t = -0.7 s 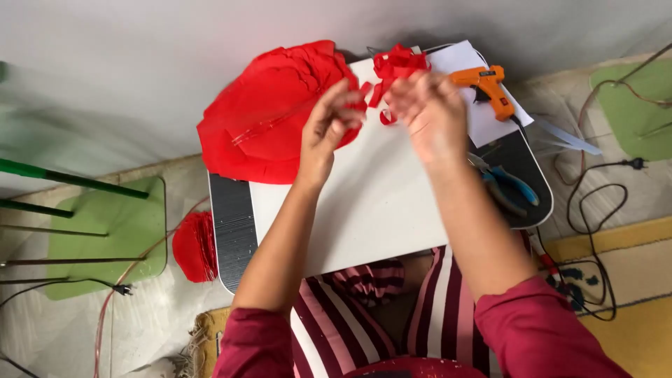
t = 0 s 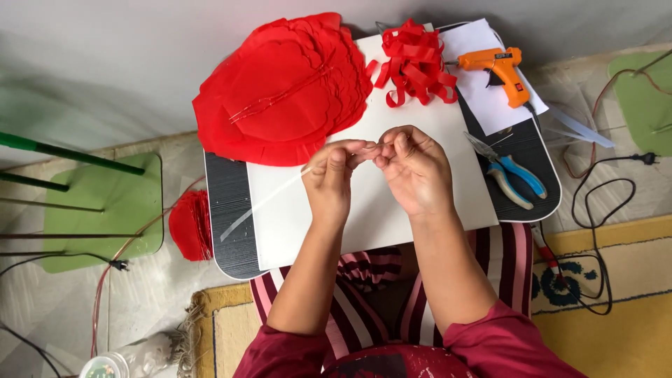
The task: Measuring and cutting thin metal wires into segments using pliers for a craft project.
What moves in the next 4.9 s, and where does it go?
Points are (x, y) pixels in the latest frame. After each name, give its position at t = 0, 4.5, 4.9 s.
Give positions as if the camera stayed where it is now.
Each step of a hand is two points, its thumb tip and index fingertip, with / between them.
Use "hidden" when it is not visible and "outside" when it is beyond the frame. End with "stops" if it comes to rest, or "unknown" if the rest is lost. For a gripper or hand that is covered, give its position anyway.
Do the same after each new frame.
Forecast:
short thin metal wire segment: (307, 171) (274, 77) (298, 103)
left hand: (338, 147)/(362, 142) (263, 99)/(267, 84) (285, 110)/(288, 106)

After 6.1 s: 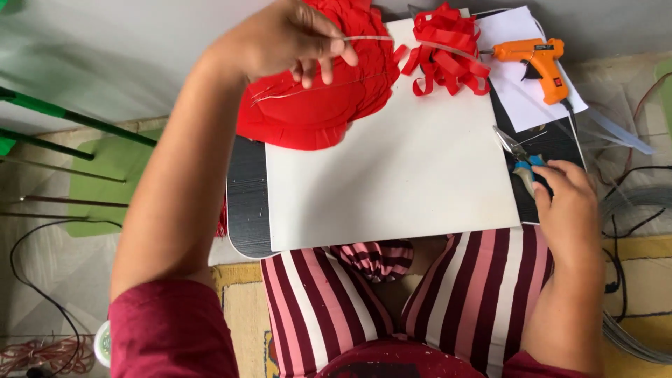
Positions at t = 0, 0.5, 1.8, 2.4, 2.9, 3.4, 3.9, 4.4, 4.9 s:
blue-handled needle-nose pliers: (528, 165) (523, 162) (539, 176) stops
short thin metal wire segment: (302, 92) (302, 92) (340, 82) (342, 82) (400, 128) (404, 106) (453, 106) (441, 119) (430, 146)
thin metal wire strand: (420, 42) (424, 55) (425, 134) (432, 127) (413, 120) (395, 114) (461, 109) (449, 124) (442, 153)
left hand: (344, 47)/(351, 59) (335, 47)/(340, 70) (327, 85)/(325, 78) (327, 75)/(326, 77) (400, 130)/(405, 131) (401, 114)/(414, 123) (439, 118)/(453, 128) (425, 127)/(437, 142) (412, 158)/(421, 169)
right hand: (539, 188)/(536, 169) (527, 186)/(536, 179) (444, 133)/(447, 122) (446, 123)/(450, 122) (419, 115)/(423, 111) (455, 135)/(488, 104) (346, 185)/(330, 186) (347, 187)/(335, 193) (547, 127)/(535, 93)

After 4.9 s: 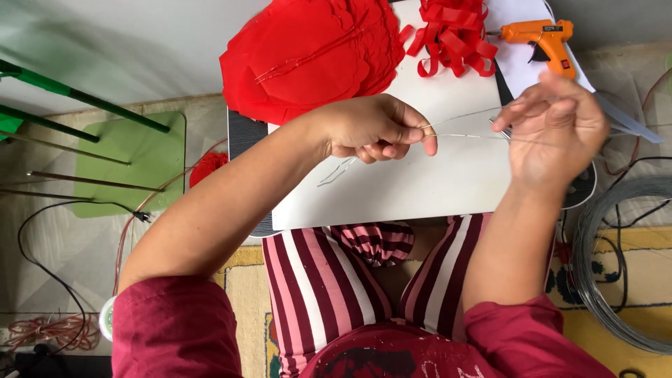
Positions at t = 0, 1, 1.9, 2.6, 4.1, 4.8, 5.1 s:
short thin metal wire segment: (443, 121) (440, 108) (435, 92) (422, 83) (425, 84) (425, 101) (412, 95)
thin metal wire strand: (452, 134) (440, 108) (435, 95) (422, 84) (426, 85) (426, 103) (412, 96)
left hand: (421, 139)/(430, 151) (410, 126)/(435, 134) (396, 117)/(390, 141) (368, 101)/(369, 129) (384, 109)/(404, 117) (385, 128)/(392, 137) (366, 114)/(375, 127)
right hand: (561, 108)/(550, 73) (550, 82)/(523, 71) (552, 52)/(533, 52) (562, 49)/(544, 48) (578, 46)/(557, 39) (580, 52)/(554, 44) (564, 57)/(555, 40)

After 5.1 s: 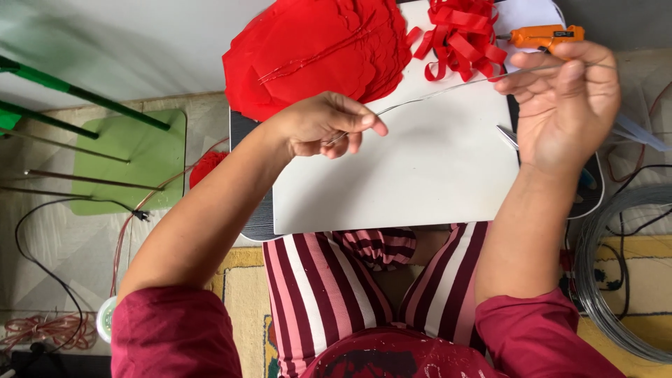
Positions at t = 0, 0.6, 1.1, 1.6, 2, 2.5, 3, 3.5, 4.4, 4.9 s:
blue-handled needle-nose pliers: (510, 139) (510, 139) (510, 139) (543, 163) (544, 162) (502, 163) (478, 155) (478, 148) (487, 148) (488, 146)
short thin metal wire segment: (420, 99) (415, 104) (364, 125) (347, 107) (348, 100) (362, 103) (360, 105) (366, 107) (363, 103) (361, 99)
thin metal wire strand: (420, 100) (415, 105) (472, 111) (460, 100) (465, 89) (476, 95) (472, 97) (478, 100) (473, 96) (476, 90)
left hand: (373, 117)/(381, 130) (360, 129)/(367, 134) (460, 119)/(465, 112) (438, 102)/(449, 96) (441, 91)/(451, 86) (449, 96)/(463, 93) (447, 100)/(461, 96) (452, 103)/(465, 99) (451, 95)/(463, 91) (453, 91)/(465, 88)
right hand: (577, 66)/(568, 48) (546, 82)/(548, 81) (476, 117)/(489, 116) (542, 177)/(558, 161) (536, 184)/(553, 177) (489, 181)/(511, 171) (493, 172)/(492, 174) (484, 165)/(485, 162) (548, 138)/(552, 128) (453, 175)/(483, 173)

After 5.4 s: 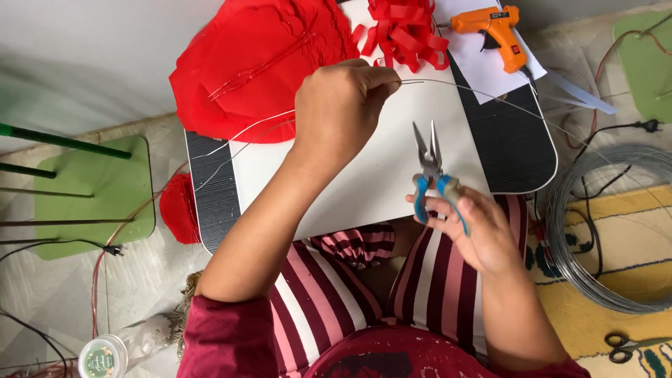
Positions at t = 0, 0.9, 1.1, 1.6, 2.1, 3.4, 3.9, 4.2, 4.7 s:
blue-handled needle-nose pliers: (435, 178) (449, 134) (449, 133) (438, 135) (434, 147) (441, 146) (438, 141) (436, 144) (435, 148)
short thin metal wire segment: (293, 111) (302, 130) (301, 131) (295, 158) (289, 174) (283, 167) (288, 183) stops
thin metal wire strand: (404, 81) (422, 107) (424, 110) (421, 119) (425, 134) stops
left hand: (383, 86)/(392, 79) (399, 111)/(412, 110) (400, 112)/(410, 114) (396, 141)/(405, 108) (396, 158)/(408, 123) (398, 153)/(412, 144) (401, 155)/(405, 120) (400, 156)/(406, 121) (395, 160)/(404, 123)
right hand: (460, 204)/(440, 186) (477, 167)/(465, 195) (480, 164)/(463, 193) (472, 178)/(448, 165) (475, 184)/(436, 156) (486, 184)/(450, 160) (480, 183)/(449, 157) (473, 186)/(444, 158) (477, 184)/(452, 161)

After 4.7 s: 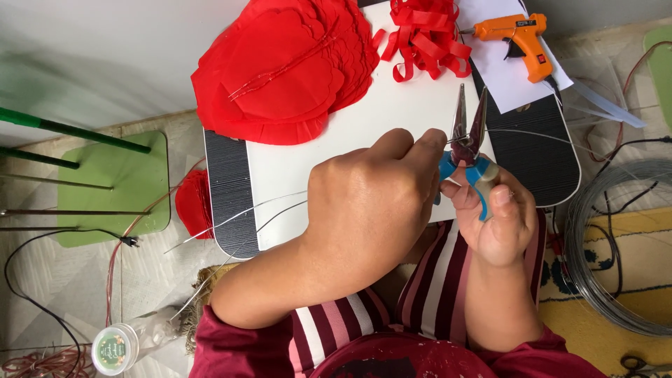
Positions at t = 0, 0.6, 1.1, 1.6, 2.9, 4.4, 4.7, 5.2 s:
blue-handled needle-nose pliers: (464, 160) (462, 158) (460, 156) (455, 153) (443, 119) (436, 129) (436, 134) (436, 134)
short thin metal wire segment: (304, 192) (299, 176) (307, 192) (304, 198) (333, 142) (308, 115) (307, 115) (371, 89)
thin metal wire strand: (448, 141) (447, 139) (451, 136) (442, 135) (429, 96) (311, 115) (308, 117) (371, 94)
left hand: (417, 168)/(429, 129) (416, 158)/(438, 134) (426, 160)/(438, 133) (415, 168)/(427, 126) (409, 103)/(422, 99) (367, 82)/(376, 77) (365, 88)/(371, 84) (366, 99)/(362, 88)
right hand: (501, 192)/(475, 167) (506, 190)/(456, 162) (495, 190)/(463, 163) (480, 188)/(466, 136) (428, 131)/(433, 128) (451, 127)/(442, 124) (451, 126)/(437, 124) (411, 131)/(395, 137)

